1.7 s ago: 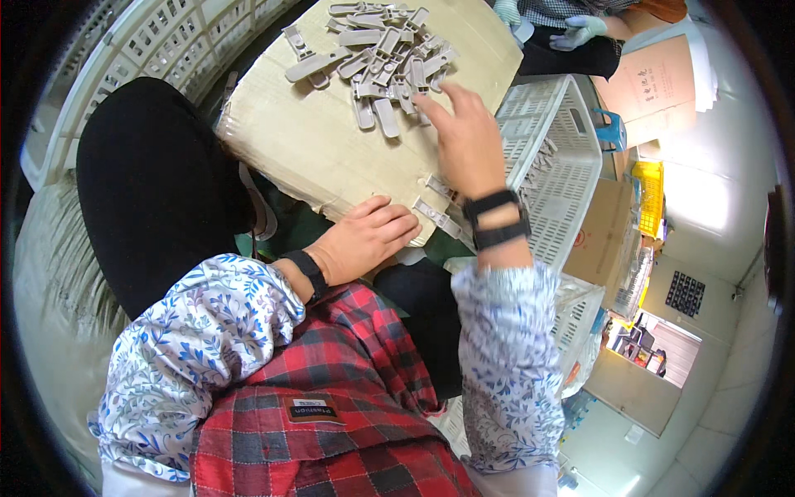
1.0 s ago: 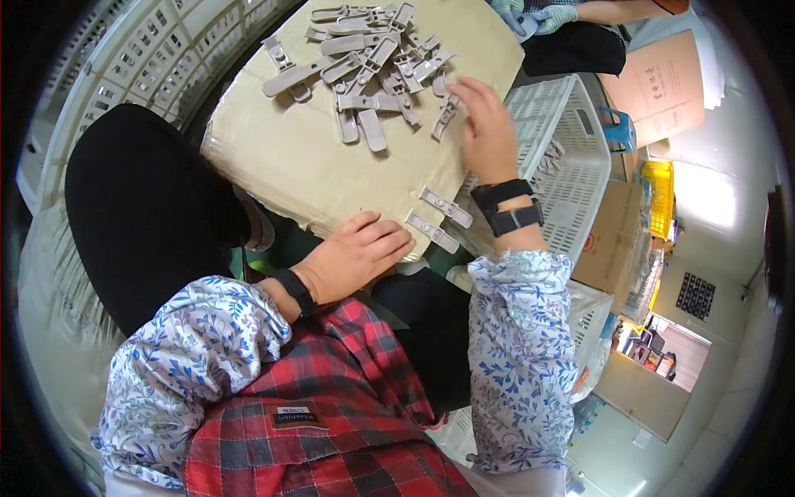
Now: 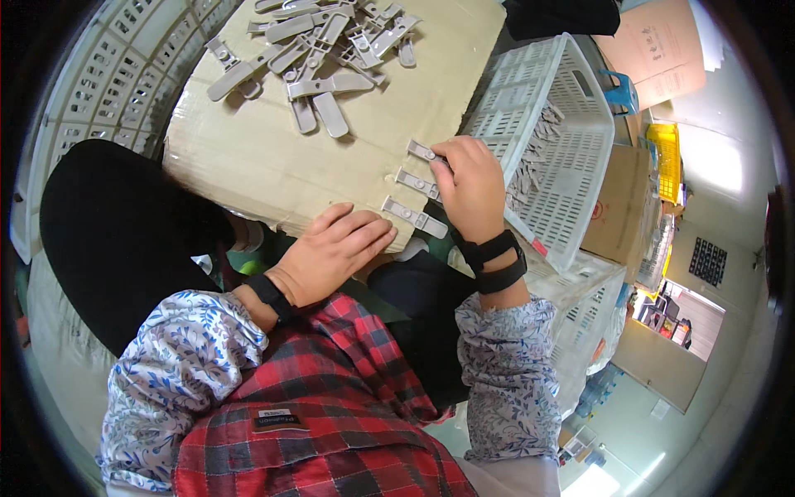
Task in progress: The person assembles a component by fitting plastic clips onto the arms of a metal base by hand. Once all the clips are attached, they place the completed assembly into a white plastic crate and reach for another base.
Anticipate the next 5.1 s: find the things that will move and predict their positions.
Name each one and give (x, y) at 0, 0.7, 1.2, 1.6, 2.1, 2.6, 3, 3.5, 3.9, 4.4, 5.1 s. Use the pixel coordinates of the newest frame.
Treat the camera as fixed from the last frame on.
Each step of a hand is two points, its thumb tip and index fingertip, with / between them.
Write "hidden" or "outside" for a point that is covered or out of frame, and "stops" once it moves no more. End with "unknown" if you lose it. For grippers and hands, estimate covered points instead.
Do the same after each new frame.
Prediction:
grey plastic clip: (426, 154) (428, 156) (430, 156) (433, 157) (437, 159) stops
grey plastic clip: (329, 86) (329, 86) (329, 86) (326, 86) (381, 140) (470, 129) (440, 129) (438, 130) (439, 131) (449, 137) (449, 137)
grey plastic clip: (330, 114) (330, 114) (330, 114) (330, 114) (330, 114) (330, 114) (330, 114) (330, 114) (330, 114) (336, 95) (331, 120)
right hand: (434, 165)/(438, 154) (437, 167)/(440, 157) (436, 167)/(439, 154) (341, 94)/(340, 79) (398, 146)/(394, 122) (471, 139)/(476, 127) (445, 140)/(448, 127) (444, 143)/(447, 130) (442, 142)/(445, 132) (340, 109)/(347, 86) (364, 143)/(359, 115)

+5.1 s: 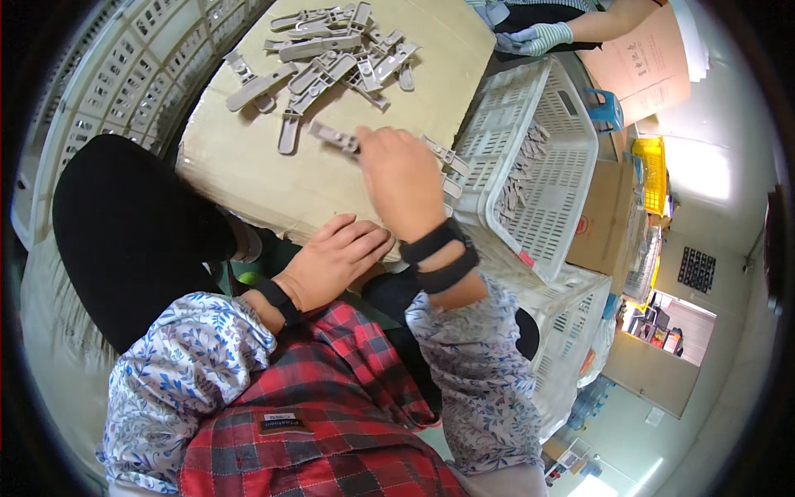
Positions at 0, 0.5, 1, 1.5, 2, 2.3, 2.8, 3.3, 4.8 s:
grey plastic clip: (337, 138) (451, 126) (448, 129) (444, 131) (443, 130) (447, 132) (453, 135) stops
grey plastic clip: (405, 76) (405, 76) (405, 76) (405, 76) (405, 76) (405, 76) (432, 62) (481, 105) (455, 113)
right hand: (366, 160)/(363, 134) (468, 146)/(472, 127) (469, 147)/(463, 133) (469, 150)/(459, 136) (467, 147)/(460, 138) (434, 112)/(430, 99) (431, 74)/(448, 67) (483, 109)/(486, 107) (461, 125)/(454, 108)

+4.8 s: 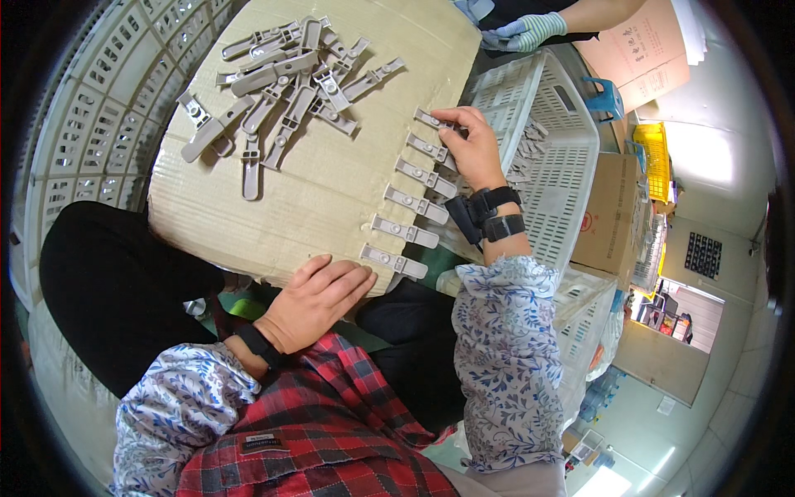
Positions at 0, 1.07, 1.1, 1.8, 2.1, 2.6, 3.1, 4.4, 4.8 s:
grey plastic clip: (395, 261) (376, 254) (375, 254) (372, 254) (366, 262) (366, 262) (366, 262) hidden hidden
round metal base with rod: outside outside outside outside outside outside (385, 8) (378, 241) (383, 242)
right hand: (444, 134)/(435, 116) (390, 266)/(390, 244) (390, 266)/(389, 243) (392, 258)/(387, 240) (398, 241)/(397, 219) outside (391, 24)/outside (377, 257)/(402, 207) (396, 264)/(401, 207)

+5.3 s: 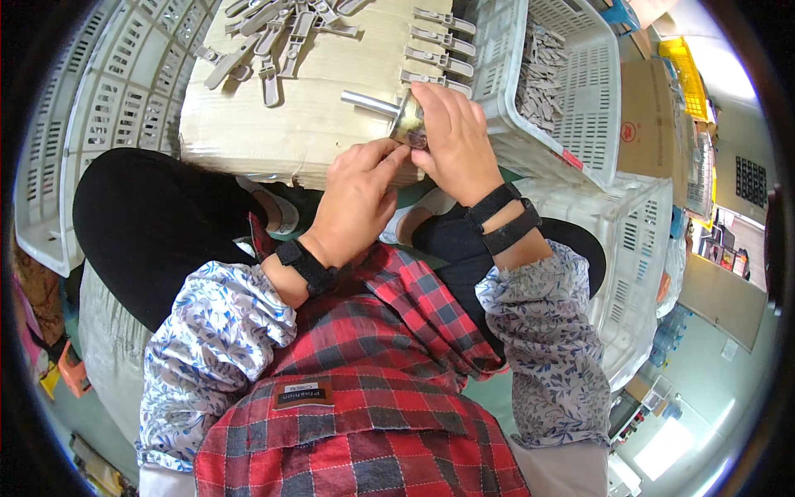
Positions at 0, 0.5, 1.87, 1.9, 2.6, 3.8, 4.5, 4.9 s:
round metal base with rod: (411, 121) (403, 117) (417, 79) (416, 78) (425, 72) (410, 43) (431, 29) (428, 24)
left hand: (387, 188)/(409, 149) (353, 140)/(384, 91) (425, 105)/(409, 70) (425, 104)/(409, 70) (415, 117)/(431, 54) (419, 56)/outside (422, 64)/(440, 16) (413, 69)/(435, 11)
right hand: (418, 152)/(415, 85) (416, 147)/(418, 82) (430, 117)/(436, 67) (431, 116)/(437, 66) (429, 93)/(428, 68) (448, 82)/(438, 32) (447, 53)/(443, 27) (425, 38)/(422, 4)

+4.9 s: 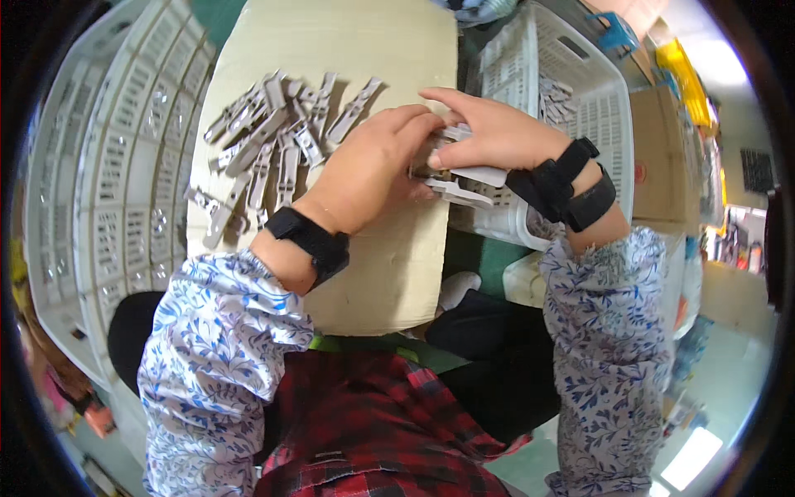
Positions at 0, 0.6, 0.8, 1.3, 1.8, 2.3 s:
round metal base with rod: (437, 149) (427, 132) (434, 124) (426, 118) (462, 105) (455, 105)
left hand: (424, 192)/(443, 121) (411, 161)/(421, 98) (416, 155)/(424, 99) (431, 125)/(429, 84) (422, 137)/(463, 77) (431, 123)/(453, 72)
right hand: (434, 157)/(426, 99) (456, 152)/(443, 107) (460, 160)/(454, 109) (444, 147)/(451, 105) (461, 121)/(456, 100) (455, 131)/(468, 81)

